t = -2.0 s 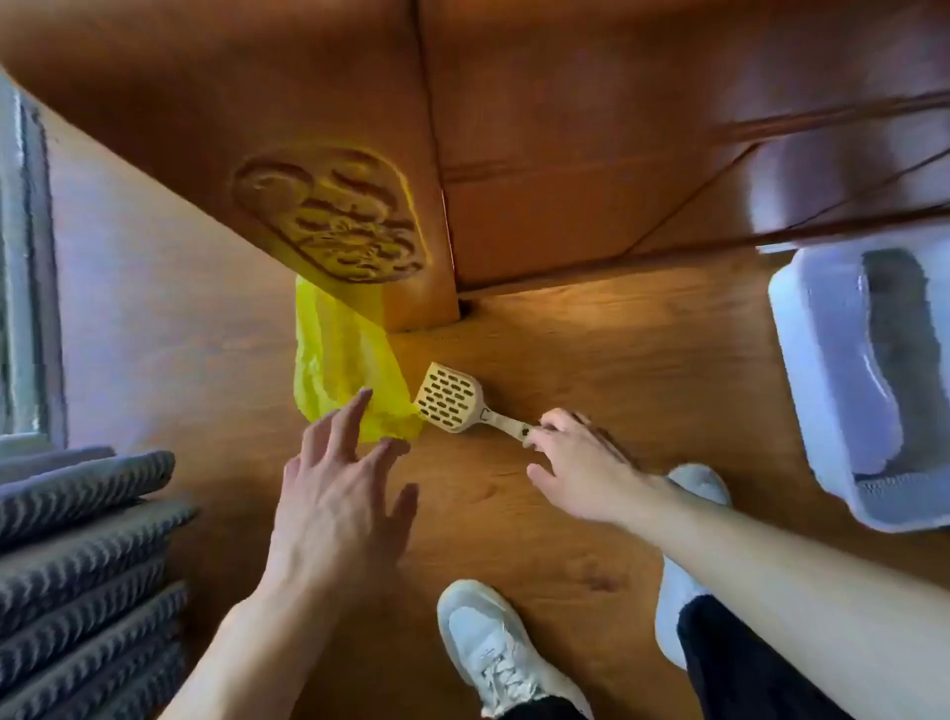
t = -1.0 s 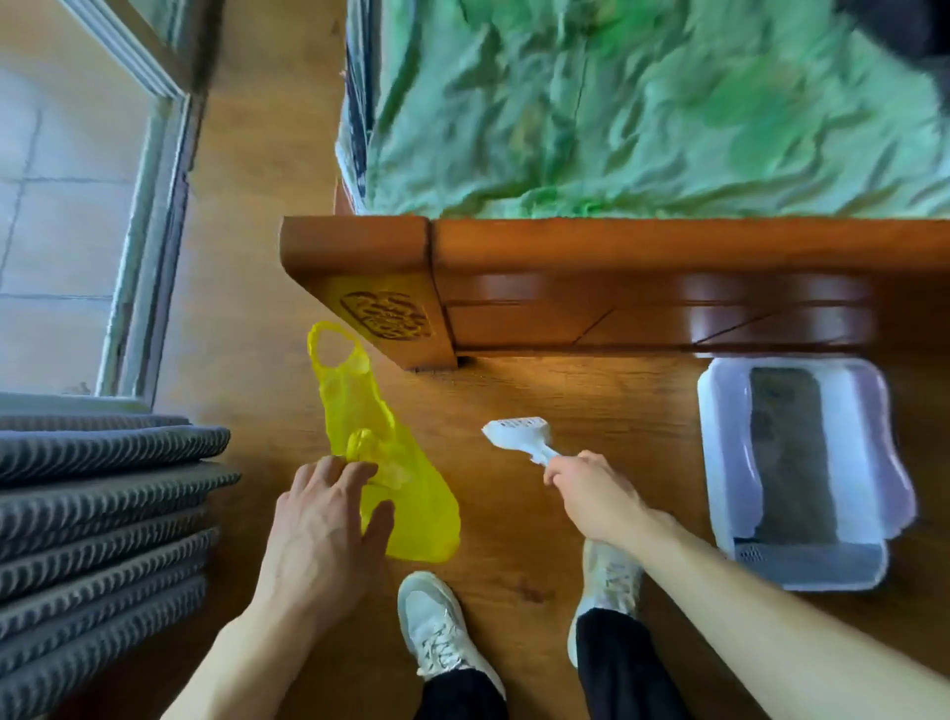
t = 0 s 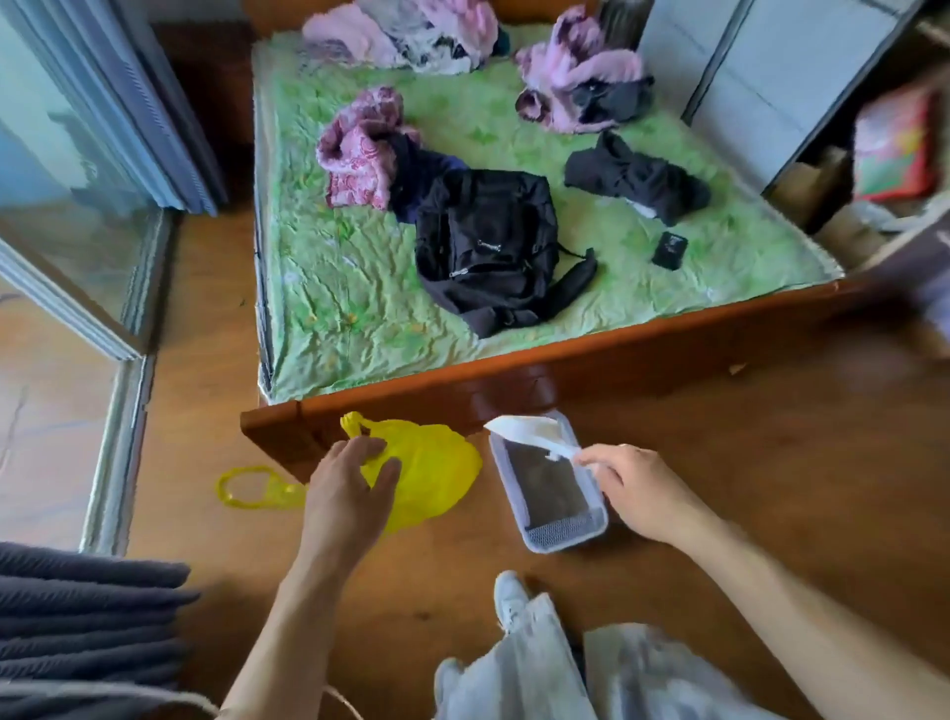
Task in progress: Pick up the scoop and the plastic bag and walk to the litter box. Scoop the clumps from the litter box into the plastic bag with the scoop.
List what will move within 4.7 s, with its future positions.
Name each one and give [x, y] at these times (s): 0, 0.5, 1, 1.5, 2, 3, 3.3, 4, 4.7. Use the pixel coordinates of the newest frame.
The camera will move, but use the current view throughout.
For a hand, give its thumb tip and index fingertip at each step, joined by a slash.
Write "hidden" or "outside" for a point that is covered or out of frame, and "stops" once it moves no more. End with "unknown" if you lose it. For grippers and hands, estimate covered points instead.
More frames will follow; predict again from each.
white slotted litter scoop: [546, 438] [701, 423] [786, 366] [736, 304] [676, 301] [729, 382] [673, 412] [582, 471] [543, 483]
yellow plastic bag: [413, 472] [510, 499] [611, 512] [619, 454] [610, 374] [755, 464] [731, 514] [578, 547] [548, 543]
left hand: [393, 459]/[384, 445] [530, 424]/[519, 417] [635, 418]/[625, 410] [615, 347]/[604, 349] [646, 352]/[635, 359] [758, 490]/[754, 479] [708, 522]/[701, 514] [612, 539]/[604, 536] [584, 514]/[579, 507]
right hand: [601, 461]/[575, 459] [758, 459]/[724, 453] [846, 382]/[815, 380] [793, 313]/[763, 317] [727, 293]/[705, 301] [765, 366]/[774, 373] [708, 388]/[693, 400] [606, 453]/[596, 456] [569, 475]/[558, 467]

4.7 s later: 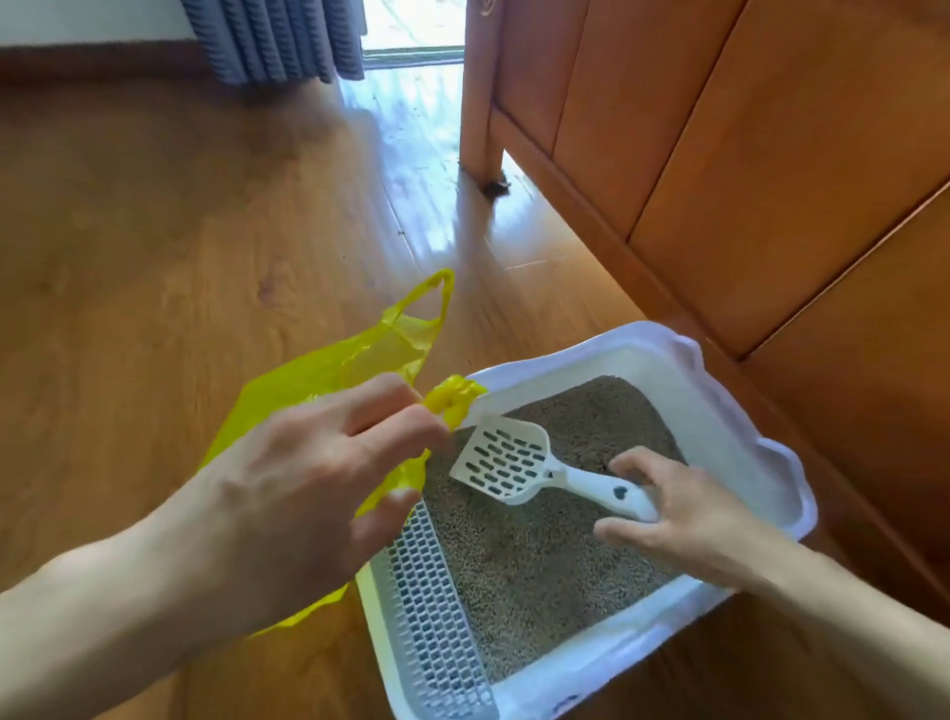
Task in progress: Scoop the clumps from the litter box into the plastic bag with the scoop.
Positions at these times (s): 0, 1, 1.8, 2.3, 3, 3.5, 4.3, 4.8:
white slotted litter scoop: [545, 471] [587, 489] [553, 515] [527, 496] [571, 499] [583, 493] [578, 487] [434, 445]
yellow plastic bag: [327, 389] [327, 522] [350, 558] [345, 558] [349, 571] [361, 567] [348, 562] [327, 558]
left hand: [423, 497]/[446, 451] [436, 521]/[392, 479] [408, 494]/[364, 491] [393, 492]/[358, 488] [379, 501]/[356, 481] [378, 505]/[358, 479] [356, 495]/[339, 477] [305, 478]/[308, 457]
right hand: [591, 530]/[608, 489] [642, 521]/[659, 536] [585, 540]/[617, 552] [559, 521]/[575, 532] [621, 546]/[629, 546] [642, 553]/[643, 541] [636, 547]/[633, 530] [504, 495]/[495, 473]

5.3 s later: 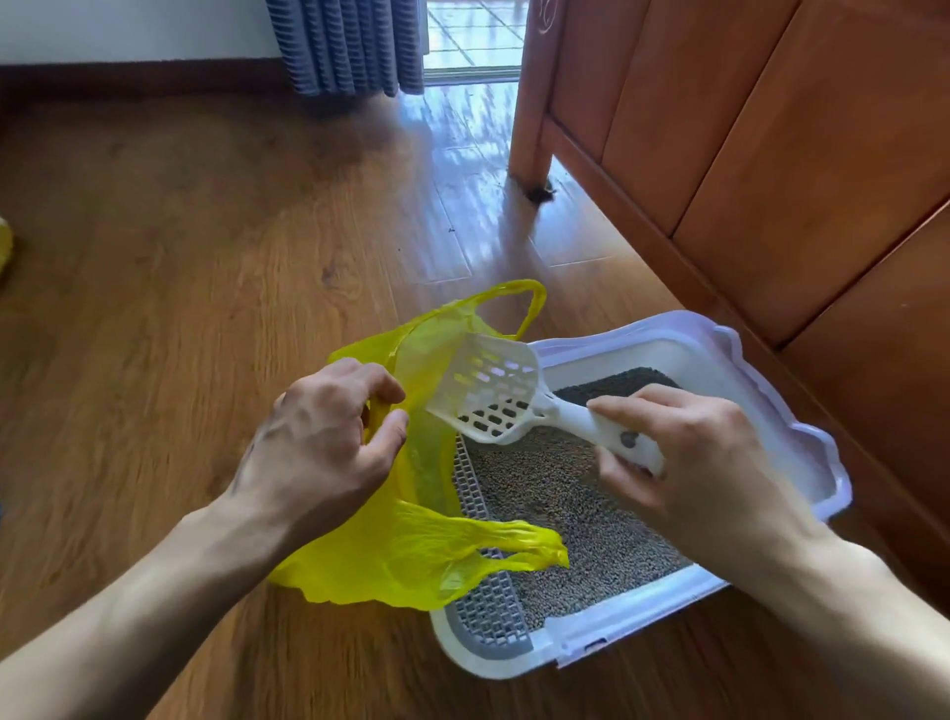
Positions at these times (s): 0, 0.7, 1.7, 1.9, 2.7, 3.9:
white slotted litter scoop: [531, 404] [749, 466] [684, 448] [666, 430] [649, 437] [659, 444]
yellow plastic bag: [404, 482] [448, 511] [429, 504] [432, 502] [436, 488] [420, 458]
small gray litter clump: hidden hidden hidden hidden [603, 403] [585, 420]
left hand: [410, 412]/[406, 400] [480, 444]/[475, 434] [458, 443]/[454, 431] [466, 436]/[458, 429] [449, 423]/[446, 413] [413, 393]/[403, 378]
right hand: [599, 450]/[594, 426] [812, 485]/[814, 472] [721, 457]/[737, 463] [697, 436]/[711, 443] [693, 473]/[694, 468] [705, 491]/[707, 468]

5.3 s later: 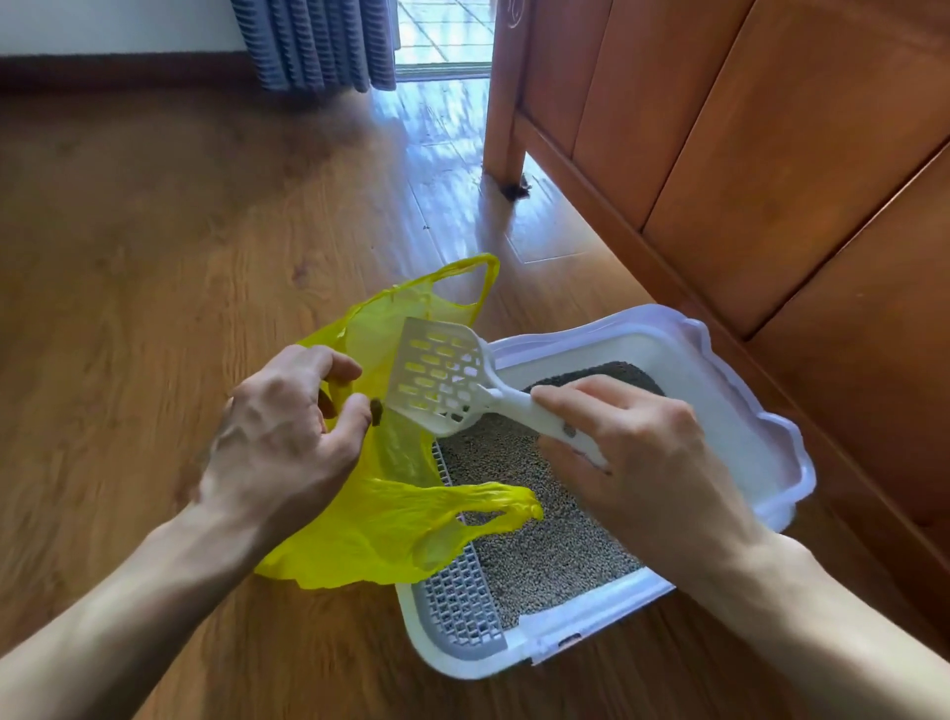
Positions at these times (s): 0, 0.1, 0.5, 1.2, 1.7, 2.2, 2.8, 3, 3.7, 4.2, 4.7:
white slotted litter scoop: [481, 390] [483, 389] [557, 390] [707, 487] [717, 472] [707, 462] [686, 455] [680, 457] [672, 461] [651, 462] [646, 460]
yellow plastic bag: [378, 468] [377, 467] [382, 467] [418, 494] [411, 489] [415, 490] [414, 491] stops
small gray litter clump: hidden hidden hidden [629, 437] [629, 437] [629, 437] [629, 437] [629, 437] [629, 437] [579, 445] [574, 445]
left hand: [367, 395]/[363, 375] [366, 393]/[361, 377] [376, 402]/[372, 383] [441, 430]/[439, 406] [427, 434]/[426, 408] [428, 434]/[428, 409] [424, 430]/[425, 410] [421, 434]/[420, 408] stops
right hand: [550, 435]/[538, 409] [552, 438]/[536, 404] [617, 434]/[617, 408] [736, 467]/[770, 475] [759, 465]/[796, 481] [753, 471]/[793, 493] [732, 466]/[748, 470] [732, 468]/[747, 472] [728, 478]/[743, 480] [719, 479]/[725, 483] [718, 490]/[710, 464]

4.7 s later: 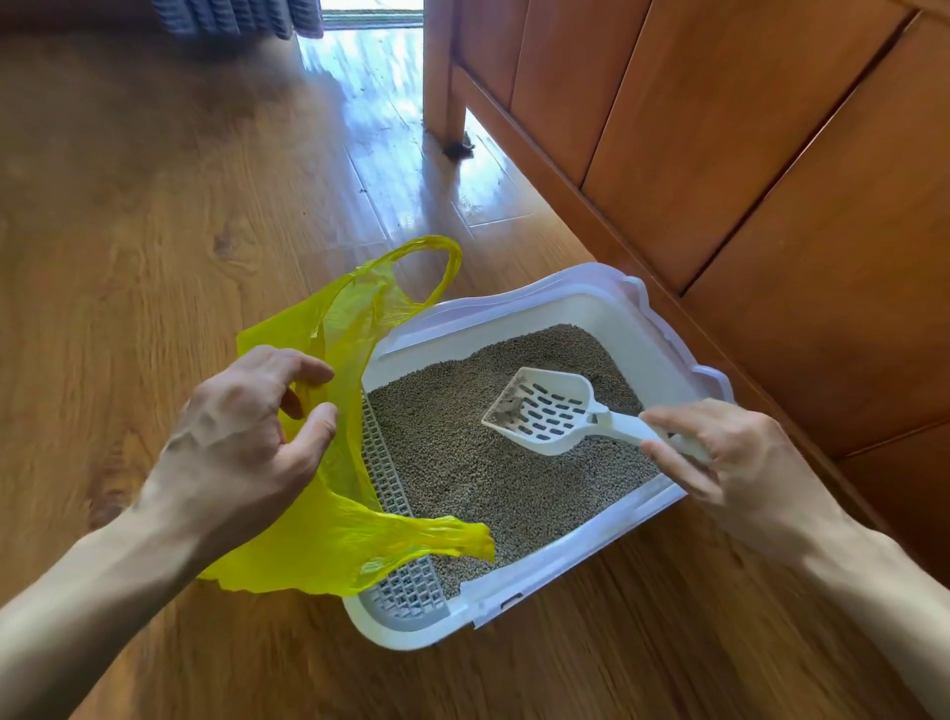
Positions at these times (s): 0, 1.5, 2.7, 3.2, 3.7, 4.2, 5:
white slotted litter scoop: [582, 419] [526, 395] [331, 392] [238, 379] [306, 358] [542, 384] [585, 401]
yellow plastic bag: [330, 468] [266, 424] [7, 493] [94, 536] [132, 506] [189, 500] [240, 493]
small gray litter clump: [509, 408] [432, 387] [203, 387] [100, 411] hidden hidden hidden
left hand: [339, 407]/[337, 380] [217, 401]/[219, 350] outside [43, 464]/[49, 390] [75, 448]/[83, 378] [172, 395]/[167, 349] [237, 395]/[233, 356]
right hand: [649, 443]/[643, 418] [593, 422]/[587, 400] [398, 423]/[402, 407] [324, 413]/[318, 380] [384, 389]/[383, 358] [593, 404]/[595, 390] [626, 406]/[632, 414]

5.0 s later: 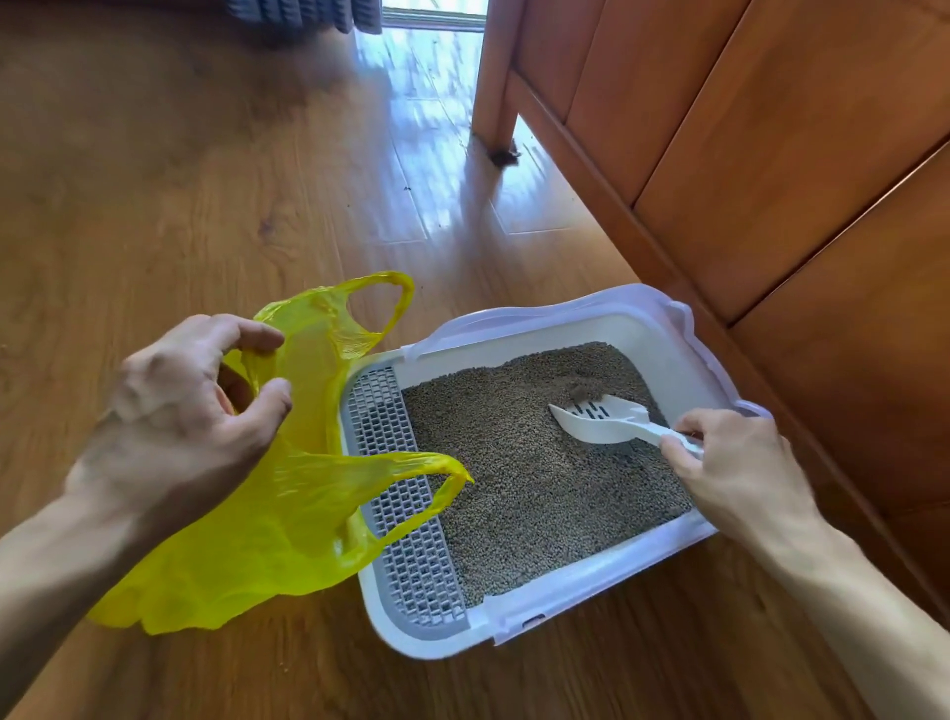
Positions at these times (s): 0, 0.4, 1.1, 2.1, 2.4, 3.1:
white slotted litter scoop: [623, 425] [612, 408] [608, 403] [442, 392] [369, 385] [421, 373]
yellow plastic bag: [282, 482] [284, 481] [287, 486] [240, 474] [228, 485] [237, 480]
small gray litter clump: [579, 390] [574, 384] [570, 375] [390, 355] [276, 384] hidden
left hand: [287, 383]/[288, 344] [288, 384]/[286, 345] [293, 390]/[294, 349] [208, 385]/[212, 340] [198, 383]/[199, 340] [206, 389]/[204, 345]
right hand: [668, 434]/[671, 443] [651, 427]/[653, 429] [661, 448]/[660, 428] [508, 436]/[514, 404] [433, 431]/[440, 408] [485, 423]/[493, 386]

